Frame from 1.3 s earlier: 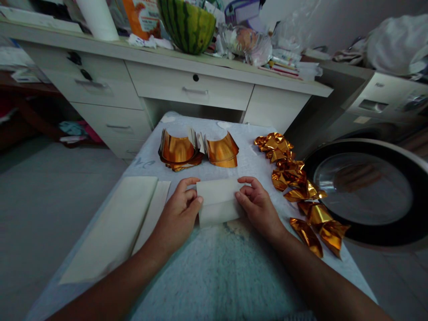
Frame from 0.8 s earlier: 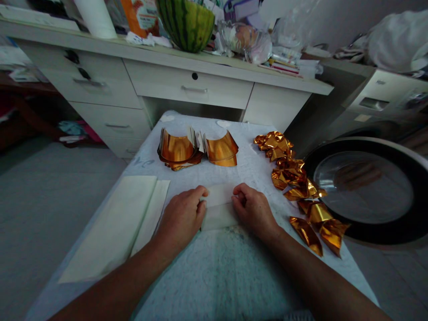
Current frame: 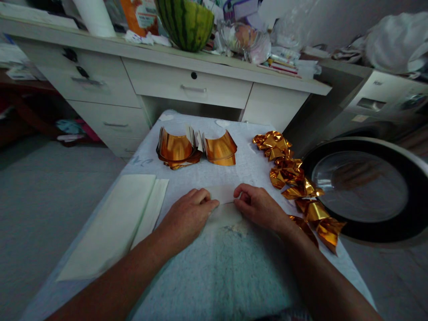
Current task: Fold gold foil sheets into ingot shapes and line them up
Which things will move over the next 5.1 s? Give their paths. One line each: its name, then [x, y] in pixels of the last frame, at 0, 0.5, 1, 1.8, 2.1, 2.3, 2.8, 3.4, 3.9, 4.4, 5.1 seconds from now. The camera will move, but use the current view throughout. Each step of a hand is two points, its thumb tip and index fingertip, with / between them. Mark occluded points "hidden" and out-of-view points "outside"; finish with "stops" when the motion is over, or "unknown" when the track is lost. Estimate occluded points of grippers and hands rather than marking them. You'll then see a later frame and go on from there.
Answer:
gold foil sheet with white backing: [223, 201] [223, 201] [222, 203] [216, 201] [215, 201] stops
left hand: [209, 211]/[219, 209] [209, 213]/[225, 207] [209, 213]/[225, 208] [203, 208]/[211, 208] [212, 205]/[212, 196] [206, 204]/[207, 207] [201, 203]/[197, 196] [202, 202]/[197, 200] [202, 203]/[198, 200] [201, 202]/[198, 198] [201, 202]/[200, 196]
right hand: [237, 202]/[235, 202] [247, 216]/[232, 211] [243, 220]/[229, 213] [223, 214]/[221, 220] [223, 202]/[222, 208] [222, 202]/[223, 205] stops

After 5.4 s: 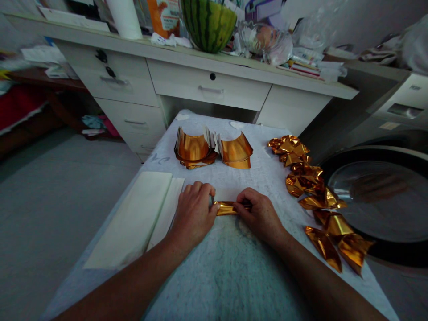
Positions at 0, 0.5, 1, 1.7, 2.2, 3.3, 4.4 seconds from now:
left hand: [214, 204]/[213, 198] [214, 204]/[213, 198] [214, 203]/[212, 198] [221, 208]/[225, 211] [233, 231]/[231, 211] [229, 237]/[230, 213] [217, 244]/[219, 219]
right hand: [236, 204]/[238, 207] [236, 204]/[238, 207] [236, 204]/[237, 207] [238, 203]/[237, 197] [248, 201]/[245, 193] [237, 208]/[232, 212] [229, 210]/[229, 194]

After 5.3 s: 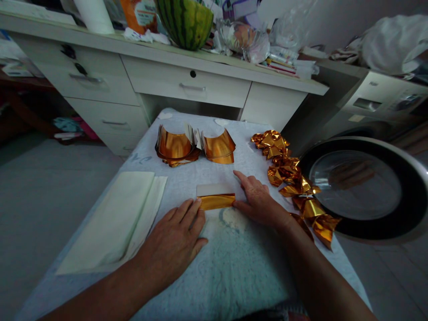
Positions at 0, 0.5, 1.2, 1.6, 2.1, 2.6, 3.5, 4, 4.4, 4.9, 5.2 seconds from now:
left hand: [201, 236]/[204, 213] [201, 236]/[207, 214] [196, 224]/[191, 218] [205, 210]/[209, 207] [194, 203]/[205, 201] [203, 203]/[211, 191] [212, 209]/[214, 214] [213, 209]/[213, 214] [212, 205]/[214, 210] stops
right hand: [236, 202]/[234, 172] [230, 200]/[224, 198] [217, 209]/[215, 204] [216, 207]/[216, 204] [232, 203]/[224, 201] [231, 205]/[223, 204] [223, 211]/[223, 210] [224, 207]/[224, 208] stops

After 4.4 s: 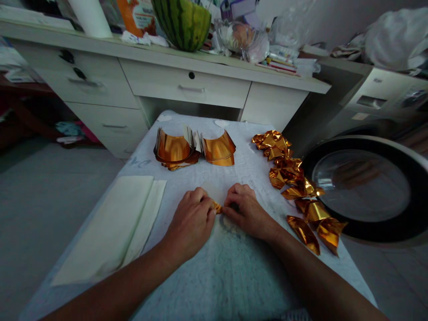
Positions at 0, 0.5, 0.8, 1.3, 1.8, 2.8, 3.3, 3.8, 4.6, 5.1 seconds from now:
gold foil sheet with white backing: [217, 202] [216, 203] [216, 203] [217, 204] [216, 205] [216, 205] [216, 205] [217, 205] [213, 201] [213, 192]
left hand: [213, 209]/[214, 214] [210, 210]/[212, 217] [210, 209]/[213, 215] [210, 209]/[215, 210] [209, 210]/[219, 208] [208, 211]/[218, 209] [206, 212]/[219, 208] [203, 215]/[219, 209] [199, 197]/[202, 179] [203, 196]/[205, 180]
right hand: [223, 209]/[225, 211] [223, 209]/[226, 211] [224, 208]/[226, 211] [224, 208]/[226, 212] [224, 208]/[226, 211] [222, 208]/[228, 196] [230, 209]/[231, 195] [233, 208]/[233, 195] [221, 209]/[227, 193] [228, 201]/[234, 178]

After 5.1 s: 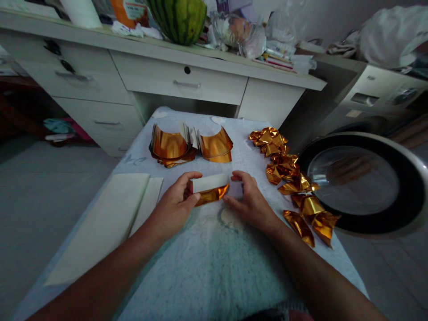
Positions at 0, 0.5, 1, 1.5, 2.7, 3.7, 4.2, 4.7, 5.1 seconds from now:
gold foil sheet with white backing: [211, 189] [214, 188] [219, 193] [219, 200] [216, 200] [215, 200] [215, 200] [215, 202] [216, 204]
left hand: [200, 193]/[202, 177] [208, 199]/[209, 181] [205, 210]/[219, 189] [213, 216]/[220, 217] [210, 216]/[212, 219] [208, 211]/[208, 218] [208, 212]/[207, 219] [207, 212]/[207, 219] [207, 213]/[219, 209]
right hand: [225, 197]/[231, 175] [230, 186]/[229, 183] [230, 186]/[234, 188] [227, 196]/[224, 199] [224, 215]/[222, 217] [220, 209]/[221, 211] [220, 209]/[220, 210] [220, 207]/[220, 205] [219, 207]/[220, 205]

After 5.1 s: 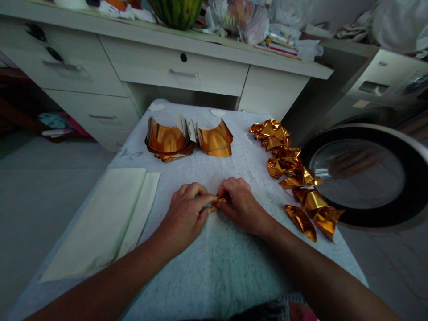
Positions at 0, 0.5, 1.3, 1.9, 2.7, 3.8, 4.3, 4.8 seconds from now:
gold foil sheet with white backing: [216, 199] [217, 199] [217, 198] [219, 193] [216, 192] [213, 188] [211, 190] [214, 183]
left hand: [207, 208]/[219, 204] [206, 209]/[218, 204] [206, 209]/[218, 203] [213, 212]/[219, 203] [215, 205]/[207, 191] [201, 185]/[192, 165] [196, 180]/[190, 169] [212, 193]/[209, 176]
right hand: [219, 202]/[220, 200] [215, 206]/[219, 198] [229, 203]/[216, 191] [235, 188]/[231, 184] [226, 187]/[224, 177] [223, 197]/[227, 196] [218, 202]/[218, 202] [217, 193]/[222, 177]

